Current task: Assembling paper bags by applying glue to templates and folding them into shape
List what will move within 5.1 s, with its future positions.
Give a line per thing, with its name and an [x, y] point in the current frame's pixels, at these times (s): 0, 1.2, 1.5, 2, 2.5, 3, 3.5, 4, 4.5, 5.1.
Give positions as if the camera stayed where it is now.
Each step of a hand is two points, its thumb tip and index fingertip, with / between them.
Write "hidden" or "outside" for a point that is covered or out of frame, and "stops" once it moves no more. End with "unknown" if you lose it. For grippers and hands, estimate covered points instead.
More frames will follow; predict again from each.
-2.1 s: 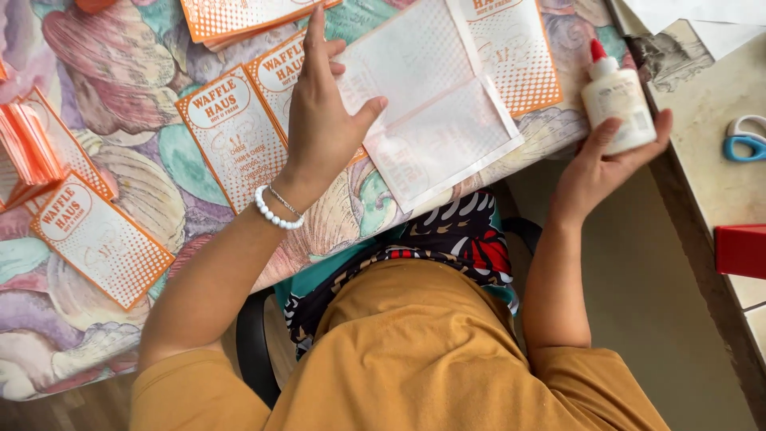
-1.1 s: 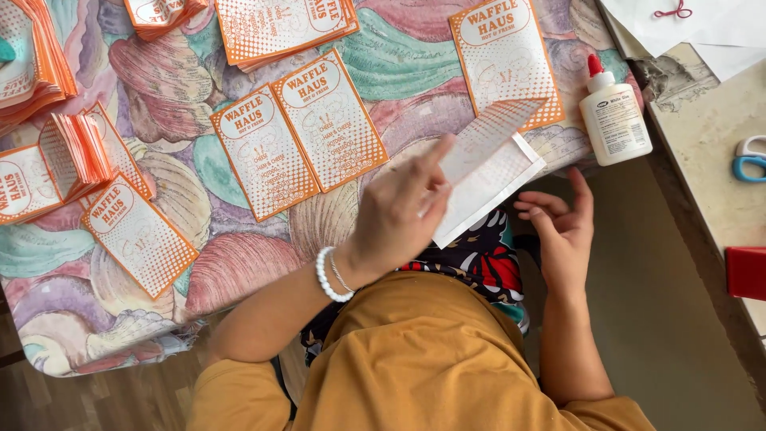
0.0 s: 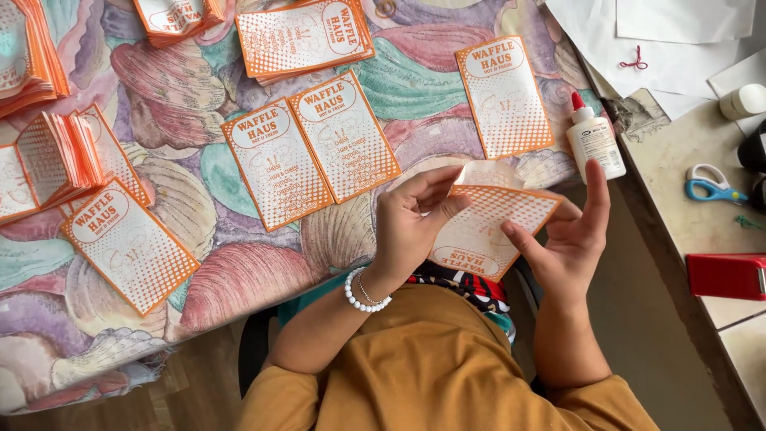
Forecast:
orange and white Waffle Haus paper bag: [488, 225] [457, 252] [466, 226] [454, 217] [452, 211] [455, 201] [457, 195] [459, 200] [462, 193] [461, 202]
left hand: [471, 198]/[461, 166] [423, 216]/[413, 178] [438, 245]/[406, 198] [400, 200]/[353, 147] [389, 185]/[344, 141] [406, 216]/[410, 172] [412, 240]/[410, 183] [442, 244]/[436, 189] [435, 210]/[410, 161] [376, 234]/[350, 172]
right hand: [504, 227]/[598, 164] [512, 217]/[559, 146] [504, 212]/[559, 142] [546, 224]/[606, 142] [580, 159]/[610, 123] [439, 221]/[432, 175] [445, 220]/[436, 167] [447, 221]/[443, 168] [448, 225]/[439, 169] [460, 229]/[450, 163]

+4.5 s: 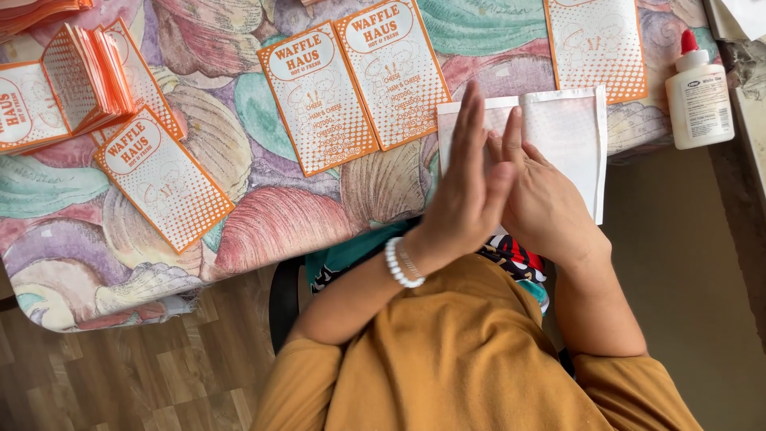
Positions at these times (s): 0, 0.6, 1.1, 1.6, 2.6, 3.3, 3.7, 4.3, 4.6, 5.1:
left hand: [504, 166]/[484, 102] [436, 188]/[407, 113] [465, 219]/[421, 139] [499, 233]/[477, 154] [456, 281]/[430, 238] [496, 250]/[452, 155] [421, 205]/[410, 167] [392, 256]/[374, 215] [357, 271]/[357, 266] [388, 253]/[376, 270]
right hand: [506, 185]/[505, 118] [519, 191]/[523, 112] [518, 192]/[518, 116] [514, 182]/[515, 111] [523, 184]/[517, 110] [524, 184]/[521, 108] [499, 162]/[514, 108] [582, 183]/[630, 158] [639, 216]/[666, 197] [483, 213]/[479, 191]

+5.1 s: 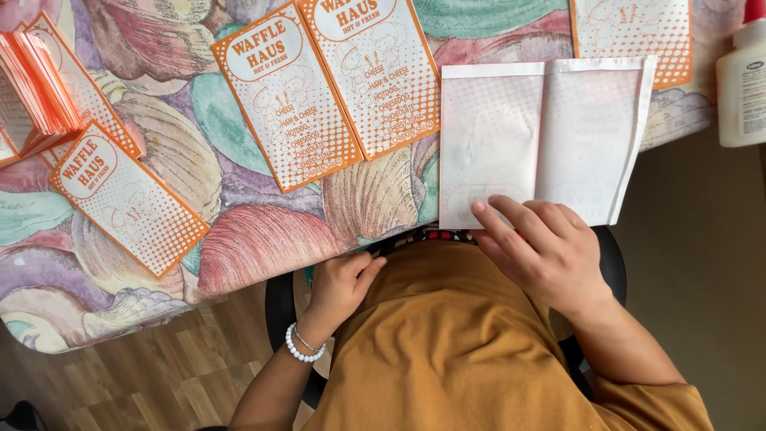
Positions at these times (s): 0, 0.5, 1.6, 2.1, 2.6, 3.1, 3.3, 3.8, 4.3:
orange and white Waffle Haus paper bag: [541, 144] [539, 149] [537, 155] [581, 149] [541, 191] [506, 234] [502, 251] [497, 248] [466, 230]
left hand: [380, 258]/[369, 276] [359, 258]/[357, 273] [372, 255]/[381, 273] [477, 218]/[464, 166] [495, 164]/[492, 147] [472, 212]/[487, 187] [466, 237]/[467, 208] [469, 244]/[464, 215] [424, 226]/[408, 196]
right hand: [482, 225]/[477, 204] [512, 262]/[504, 268] [482, 237]/[477, 237] [639, 230]/[648, 233] [560, 322]/[576, 302] [527, 267]/[536, 269] [520, 274]/[532, 280] [544, 306]/[650, 196] [504, 232]/[613, 151]

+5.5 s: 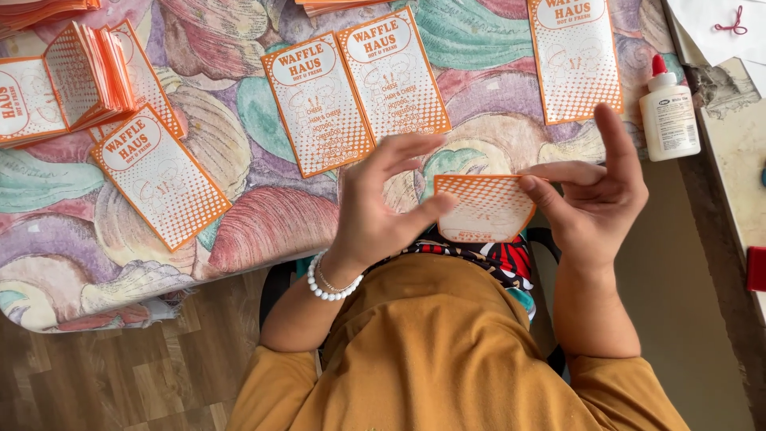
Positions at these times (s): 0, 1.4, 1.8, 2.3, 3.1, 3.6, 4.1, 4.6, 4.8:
orange and white Waffle Haus paper bag: [483, 207] [505, 153] [509, 157] [517, 160] [522, 173] [508, 163] [491, 160] [500, 160] [502, 159]
left hand: [453, 195]/[435, 152] [458, 149]/[451, 163] [452, 144]/[447, 142] [443, 127]/[445, 131] [447, 142]/[444, 145] [465, 186]/[479, 155] [476, 203]/[476, 153] [463, 213]/[464, 151] [453, 218]/[454, 154]
right hand: [523, 180]/[605, 109] [541, 173]/[631, 59] [566, 142]/[647, 77] [590, 145]/[682, 89] [607, 145]/[722, 87] [547, 114]/[555, 89] [491, 161]/[492, 135] [539, 146]/[540, 113] [550, 138]/[549, 110]

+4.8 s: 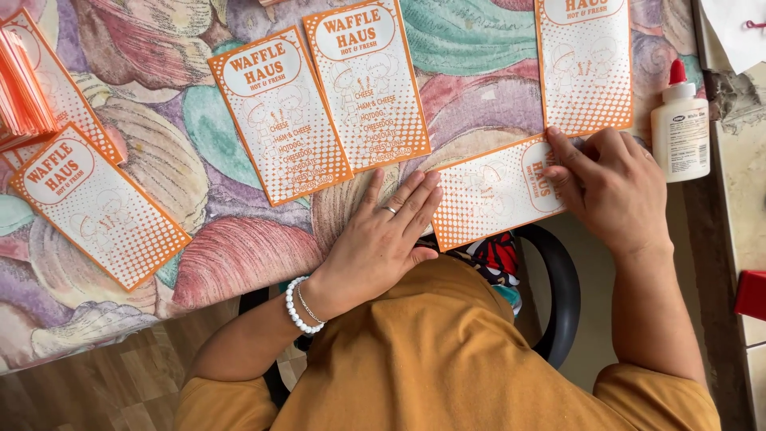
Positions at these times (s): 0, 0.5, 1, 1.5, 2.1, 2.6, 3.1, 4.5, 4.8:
orange and white Waffle Haus paper bag: [496, 190] [495, 193] [507, 218] [541, 231] [529, 225] [533, 229] [543, 246] [508, 279] [504, 253]
left hand: [440, 255]/[443, 188] [453, 241]/[450, 186] [457, 252]/[442, 200] [481, 239]/[476, 232] [484, 210]/[481, 203] [500, 217]/[501, 207] [510, 233]/[509, 225] [503, 251]/[513, 233] [450, 245]/[426, 136]
right hand: [549, 164]/[550, 131] [539, 192]/[566, 170] [579, 203]/[602, 199] [579, 236]/[614, 236] [543, 236]/[559, 224] [533, 247]/[551, 234] [528, 285]/[536, 218] [512, 365]/[490, 264] [510, 374]/[496, 269]

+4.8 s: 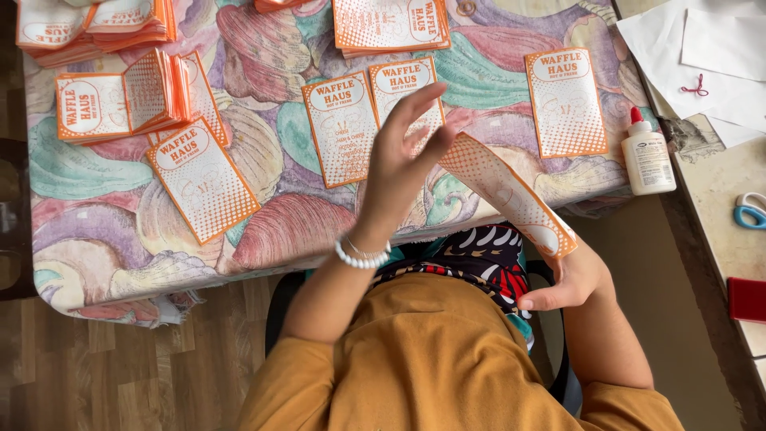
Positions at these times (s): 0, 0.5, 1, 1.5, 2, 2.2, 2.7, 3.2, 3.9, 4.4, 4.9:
orange and white Waffle Haus paper bag: [505, 192] [495, 206] [462, 183] [459, 184] [472, 190] [483, 192] [503, 192] [513, 196] [485, 205] [476, 214] [482, 213]
left hand: [464, 137]/[450, 87] [465, 153]/[460, 125] [407, 142]/[411, 115] [392, 199]/[393, 131] [420, 185]/[392, 140] [471, 215]/[474, 201] [495, 193]/[492, 196] [499, 193]/[499, 187] [425, 212]/[459, 173] [419, 201]/[457, 168] [416, 190]/[466, 168]
right hand: [514, 307]/[499, 202] [481, 303]/[477, 213] [498, 270]/[511, 216] [514, 236]/[523, 223] [529, 219]/[532, 216] [530, 208]/[535, 203] [525, 202]/[534, 208] [535, 205]/[555, 201] [475, 222]/[543, 179] [463, 255]/[519, 196] [471, 231]/[520, 185]

